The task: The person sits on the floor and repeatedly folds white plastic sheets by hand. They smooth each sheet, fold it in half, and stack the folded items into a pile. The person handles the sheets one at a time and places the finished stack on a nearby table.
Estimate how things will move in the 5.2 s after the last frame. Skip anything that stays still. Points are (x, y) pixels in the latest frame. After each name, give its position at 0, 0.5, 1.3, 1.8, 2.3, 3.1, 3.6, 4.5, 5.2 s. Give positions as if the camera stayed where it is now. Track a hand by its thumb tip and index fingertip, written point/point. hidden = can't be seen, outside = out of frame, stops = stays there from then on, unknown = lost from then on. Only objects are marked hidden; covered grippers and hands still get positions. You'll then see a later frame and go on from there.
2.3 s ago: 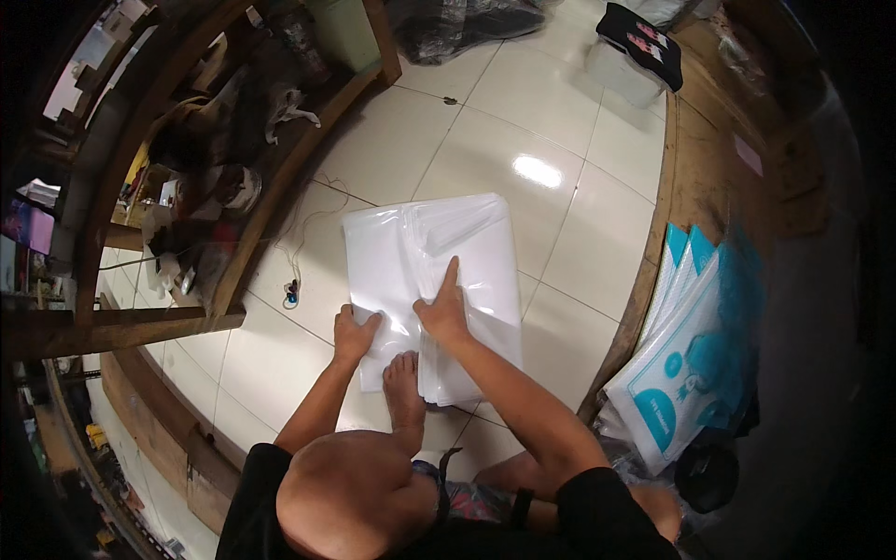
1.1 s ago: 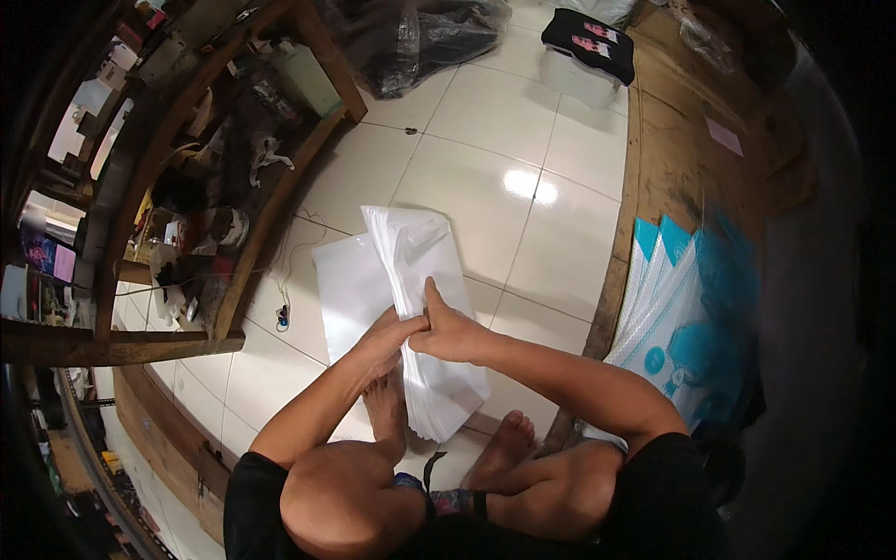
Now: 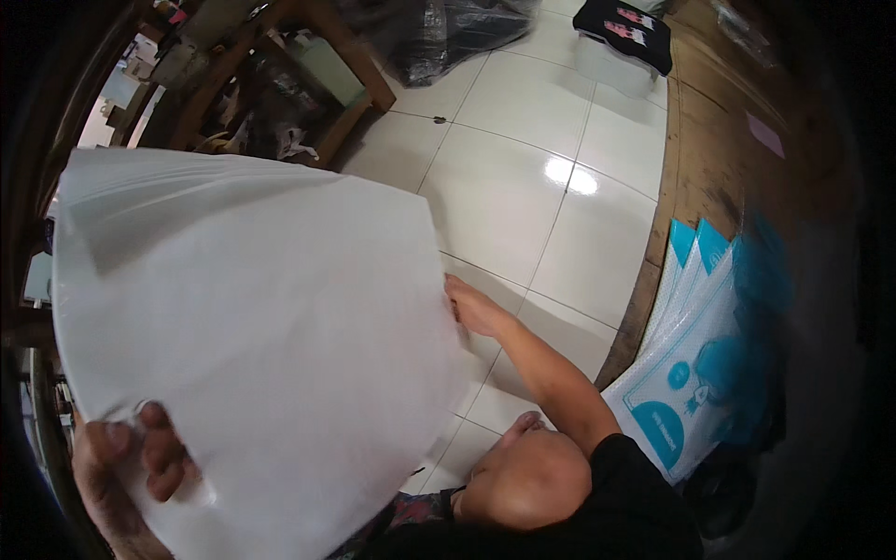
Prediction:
stack of white plastic bags: (259, 336) (368, 365) (456, 321) (464, 308) (419, 318) stops
left hand: (165, 406)/(199, 384) (206, 351)/(226, 346) (366, 354)/(370, 356) (372, 336)/(377, 340) (370, 333)/(375, 337) (390, 339)/(390, 340) (396, 336)/(393, 342) (397, 341)/(393, 346) (402, 346)/(391, 332)
right hand: (444, 279)/(436, 279) (512, 287)/(503, 279) (549, 274)/(557, 255) (574, 285)/(572, 268) (421, 355)/(422, 339) (408, 395)/(391, 371) (415, 404)/(396, 366) (416, 380)/(389, 338) (413, 379)/(388, 334)

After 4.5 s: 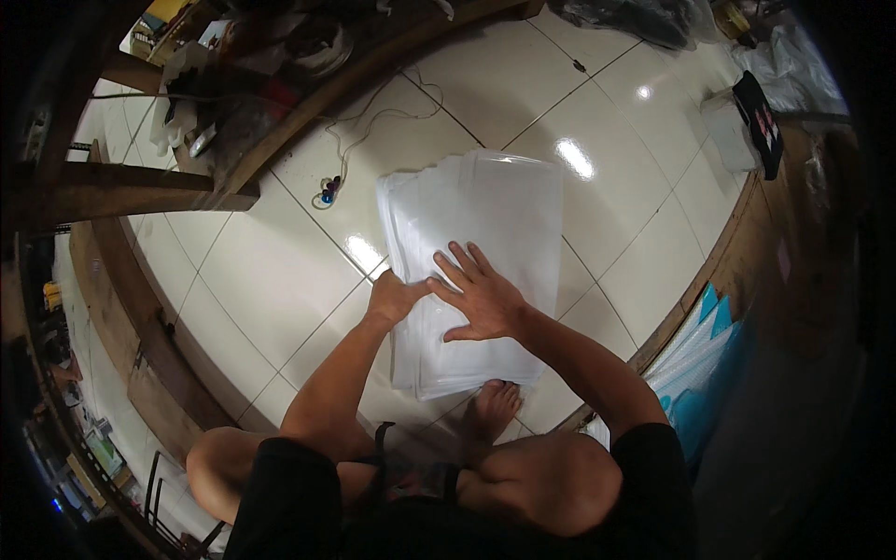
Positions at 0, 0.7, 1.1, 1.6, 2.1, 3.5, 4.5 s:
stack of white plastic bags: (473, 272) (468, 270) (491, 272) (502, 269) (498, 269) (504, 270) (505, 268)
right hand: (449, 340)/(433, 281) (447, 338)/(433, 277) (592, 331)/(584, 291) (439, 335)/(417, 285) (597, 329)/(591, 282) (682, 300)/(692, 280) (663, 293)/(676, 267)

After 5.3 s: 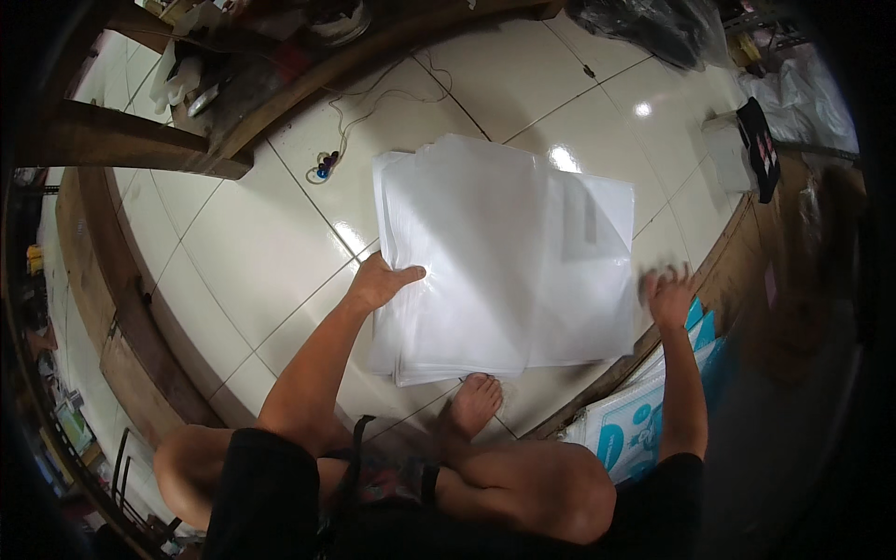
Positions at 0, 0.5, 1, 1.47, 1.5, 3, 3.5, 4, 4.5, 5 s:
right hand: (650, 281)/(663, 262) (406, 312)/(388, 256) (630, 327)/(631, 296) (457, 287)/(450, 234) (443, 290)/(434, 239) (632, 302)/(647, 290) (569, 296)/(566, 275) (547, 289)/(564, 247) (627, 253)/(626, 257) (550, 266)/(582, 238)

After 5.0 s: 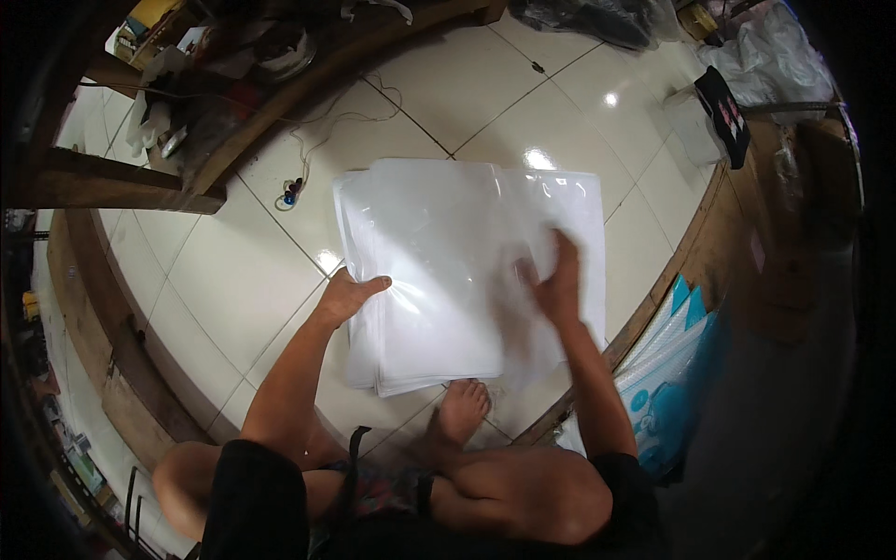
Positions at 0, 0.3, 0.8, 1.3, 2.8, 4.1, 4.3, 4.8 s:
right hand: (521, 263)/(548, 231) (490, 280)/(501, 252) (427, 311)/(430, 260) (414, 325)/(389, 275) (573, 291)/(578, 261) (364, 330)/(336, 276) (383, 326)/(358, 272) (655, 297)/(667, 274)

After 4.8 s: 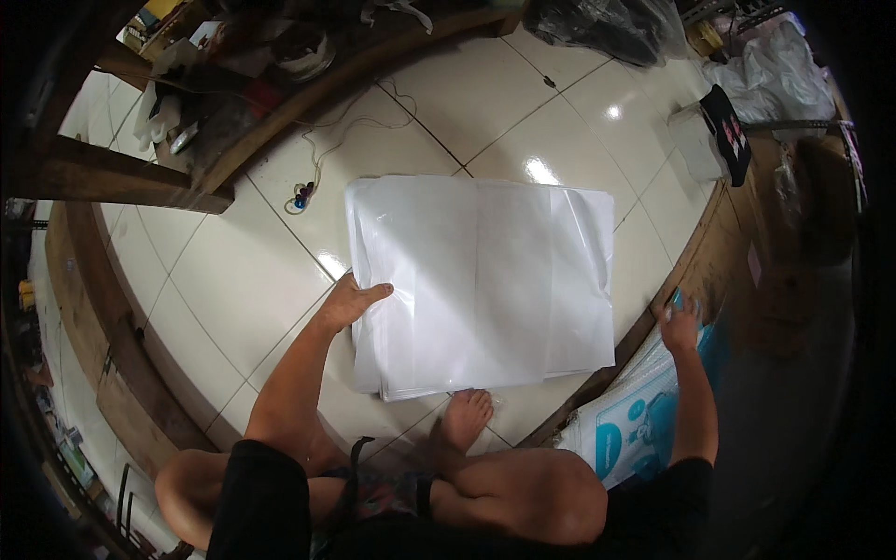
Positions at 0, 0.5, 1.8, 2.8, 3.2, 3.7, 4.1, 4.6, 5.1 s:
left hand: (394, 286)/(385, 276) (385, 289)/(384, 278) (391, 293)/(387, 284) (386, 286)/(381, 277) (391, 286)/(384, 280) (390, 287)/(382, 279) (391, 281)/(385, 274) (380, 284)/(381, 280) (377, 278)/(375, 275)
right hand: (651, 311)/(664, 289) (388, 330)/(369, 279) (428, 332)/(411, 283) (431, 342)/(414, 300) (603, 305)/(622, 279) (606, 282)/(611, 276) (521, 281)/(539, 252) (409, 347)/(389, 303) (631, 334)/(640, 310)

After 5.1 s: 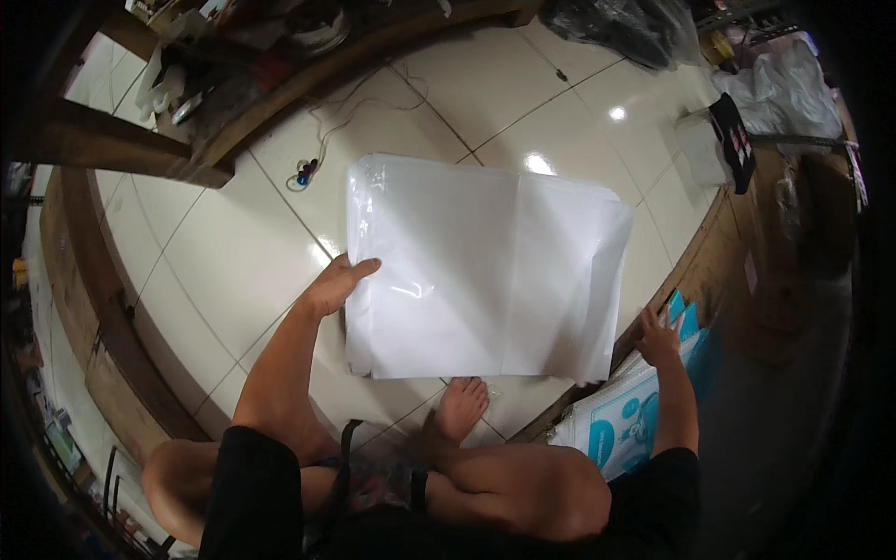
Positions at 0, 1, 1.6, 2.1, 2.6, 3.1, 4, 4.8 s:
stack of white plastic bags: (483, 269) (482, 270) (482, 267) (480, 268) (484, 273) (489, 274) (480, 267) (461, 267)
right hand: (629, 334)/(639, 311) (596, 326)/(596, 289) (380, 326)/(359, 283) (633, 336)/(646, 313) (471, 326)/(475, 294) (599, 308)/(614, 301) (439, 201)/(428, 179) (417, 202)/(406, 191)

